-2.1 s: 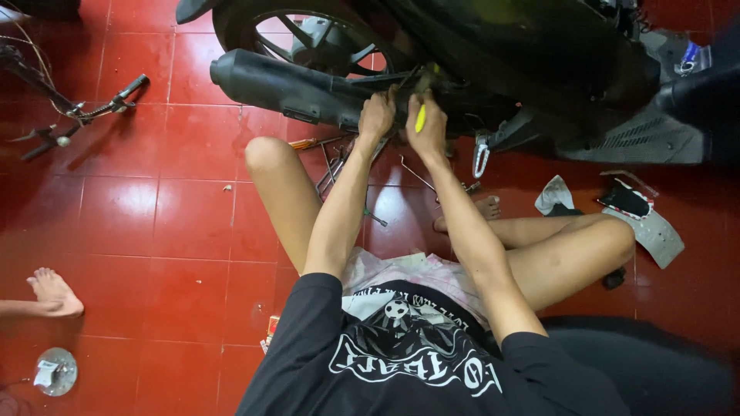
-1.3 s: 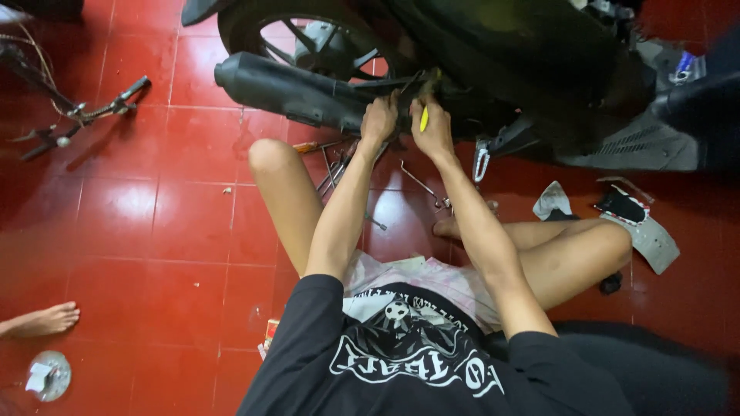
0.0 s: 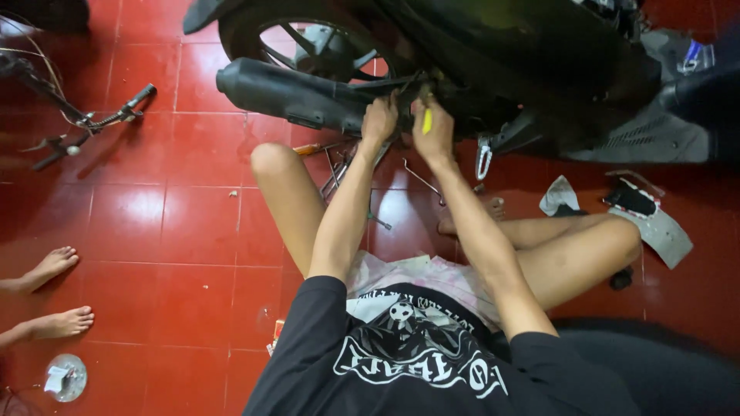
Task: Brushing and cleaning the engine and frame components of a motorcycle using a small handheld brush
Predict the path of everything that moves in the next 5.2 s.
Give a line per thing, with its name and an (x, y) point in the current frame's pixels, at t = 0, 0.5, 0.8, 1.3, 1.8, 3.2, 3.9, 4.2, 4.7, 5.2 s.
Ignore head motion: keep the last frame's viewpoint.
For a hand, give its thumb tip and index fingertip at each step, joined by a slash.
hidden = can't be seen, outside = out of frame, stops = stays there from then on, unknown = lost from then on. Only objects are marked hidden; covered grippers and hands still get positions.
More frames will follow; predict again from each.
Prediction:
small yellow-handled brush: (428, 106) (438, 102) (410, 130) (415, 118) (414, 122) (423, 115) (413, 129) (419, 124) (425, 106) (438, 99)
right hand: (420, 104)/(416, 108) (429, 91)/(426, 92) (397, 131)/(402, 135) (404, 115)/(406, 117) (404, 121)/(406, 125) (411, 114)/(410, 121) (401, 125)/(402, 126) (408, 119)/(410, 122) (412, 103)/(411, 106) (421, 105)/(426, 97)

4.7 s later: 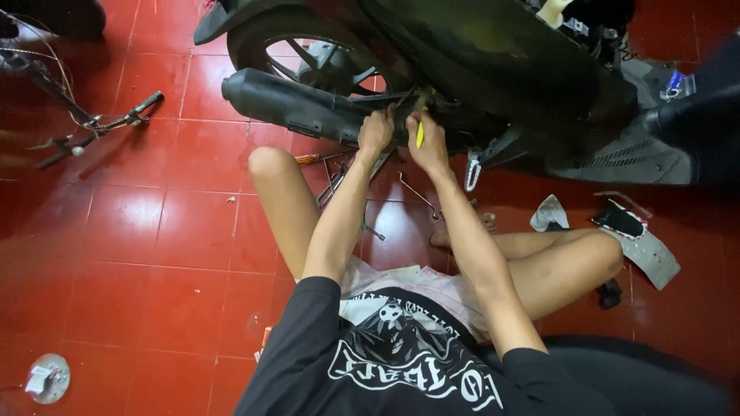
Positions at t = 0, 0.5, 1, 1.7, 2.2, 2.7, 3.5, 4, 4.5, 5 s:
small yellow-handled brush: (422, 120) (434, 113) (428, 109) (434, 99) (438, 113) (436, 113) (427, 107) (430, 107) (403, 115) (432, 107)
left hand: (392, 106)/(387, 120) (401, 100)/(397, 112) (376, 91)/(372, 95) (377, 84)/(375, 92) (384, 97)/(380, 106) (388, 91)/(380, 103) (382, 99)/(380, 104) (381, 97)/(374, 104) (378, 98)/(377, 105) (380, 98)/(388, 99)
right hand: (410, 117)/(409, 120) (418, 119)/(423, 111) (425, 118)/(429, 114) (422, 102)/(429, 99) (431, 114)/(438, 112) (427, 107)/(430, 107) (419, 100)/(425, 96) (431, 109)/(431, 100) (390, 114)/(393, 114) (421, 104)/(424, 92)

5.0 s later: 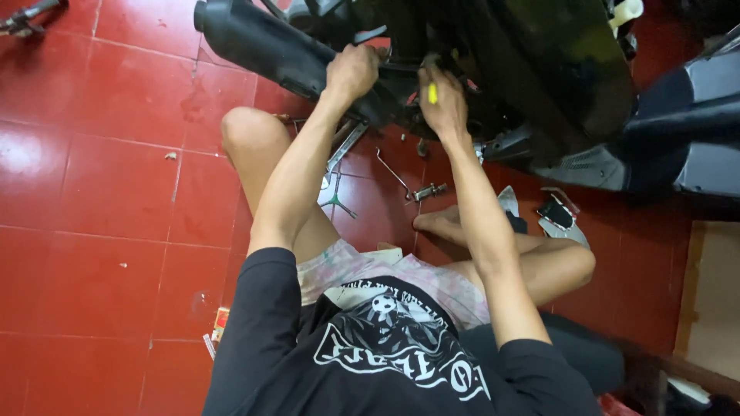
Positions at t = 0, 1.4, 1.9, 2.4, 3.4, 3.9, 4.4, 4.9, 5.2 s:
small yellow-handled brush: (432, 83) (399, 125) (415, 108) (416, 108) (413, 109) (402, 113) (402, 110) (389, 111) (407, 115)
left hand: (373, 58)/(378, 60) (379, 86)/(375, 88) (376, 83)/(373, 84) stops
right hand: (423, 77)/(426, 64) (383, 124)/(393, 122) (399, 102)/(406, 101) (400, 104)/(405, 102) (398, 105)/(404, 105) (389, 108)/(392, 109) (389, 106)/(396, 103) (383, 118)/(389, 106) (402, 124)/(398, 109)

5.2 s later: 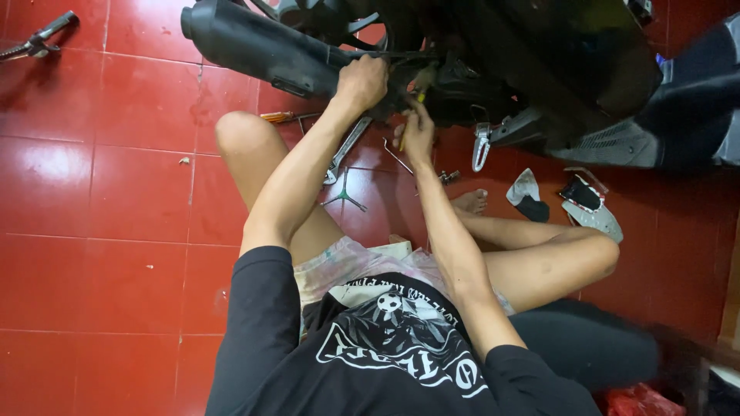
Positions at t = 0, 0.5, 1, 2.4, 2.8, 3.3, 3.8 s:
small yellow-handled brush: (417, 104) (416, 108) (415, 107) (418, 111) (398, 106) (406, 111) (405, 120)
right hand: (412, 113)/(408, 98) (405, 114)/(404, 96) (406, 114)/(408, 97) (407, 115)/(405, 98) (397, 96)/(398, 74) (412, 93)/(412, 78) (411, 101)/(408, 102)

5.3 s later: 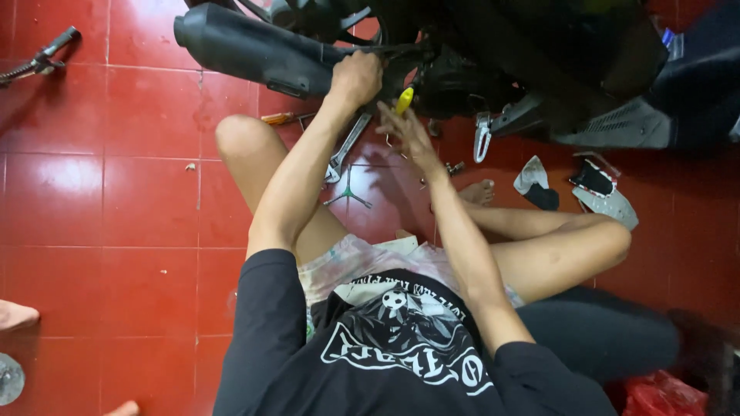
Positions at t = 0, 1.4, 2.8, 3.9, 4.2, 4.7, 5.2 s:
small yellow-handled brush: (406, 98) (440, 121) (411, 130) (415, 104) (395, 104) (396, 97) (423, 145)
right hand: (405, 120)/(384, 103) (429, 117)/(429, 116) (406, 130)/(407, 133) (406, 96)/(407, 96) (387, 96)/(389, 91) (382, 95)/(396, 86) (409, 146)/(416, 135)

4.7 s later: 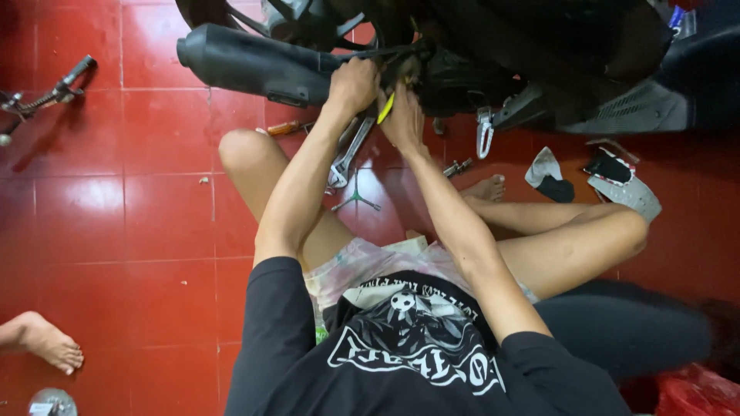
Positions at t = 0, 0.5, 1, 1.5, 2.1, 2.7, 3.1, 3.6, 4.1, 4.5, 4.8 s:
small yellow-handled brush: (395, 96) (427, 142) (435, 121) (458, 130) (513, 132) (511, 130) (510, 129) (529, 131) (533, 129) (536, 127) (520, 112)
left hand: (374, 76)/(369, 76) (373, 72)/(374, 65) (367, 73)/(364, 68) (365, 69)/(363, 65) (367, 74)/(366, 68) (368, 74)/(366, 71) (374, 72)/(373, 70) (371, 72)/(365, 72) (370, 73)/(369, 69) (369, 69)/(366, 61) (369, 73)/(368, 61)
right hand: (381, 95)/(395, 84) (412, 144)/(419, 132) (428, 141)/(416, 131) (455, 130)/(447, 132) (507, 131)/(511, 116) (521, 128)/(519, 129) (507, 131)/(503, 126) (522, 128)/(522, 118) (517, 128)/(514, 111) (530, 125)/(535, 123) (513, 123)/(525, 108)

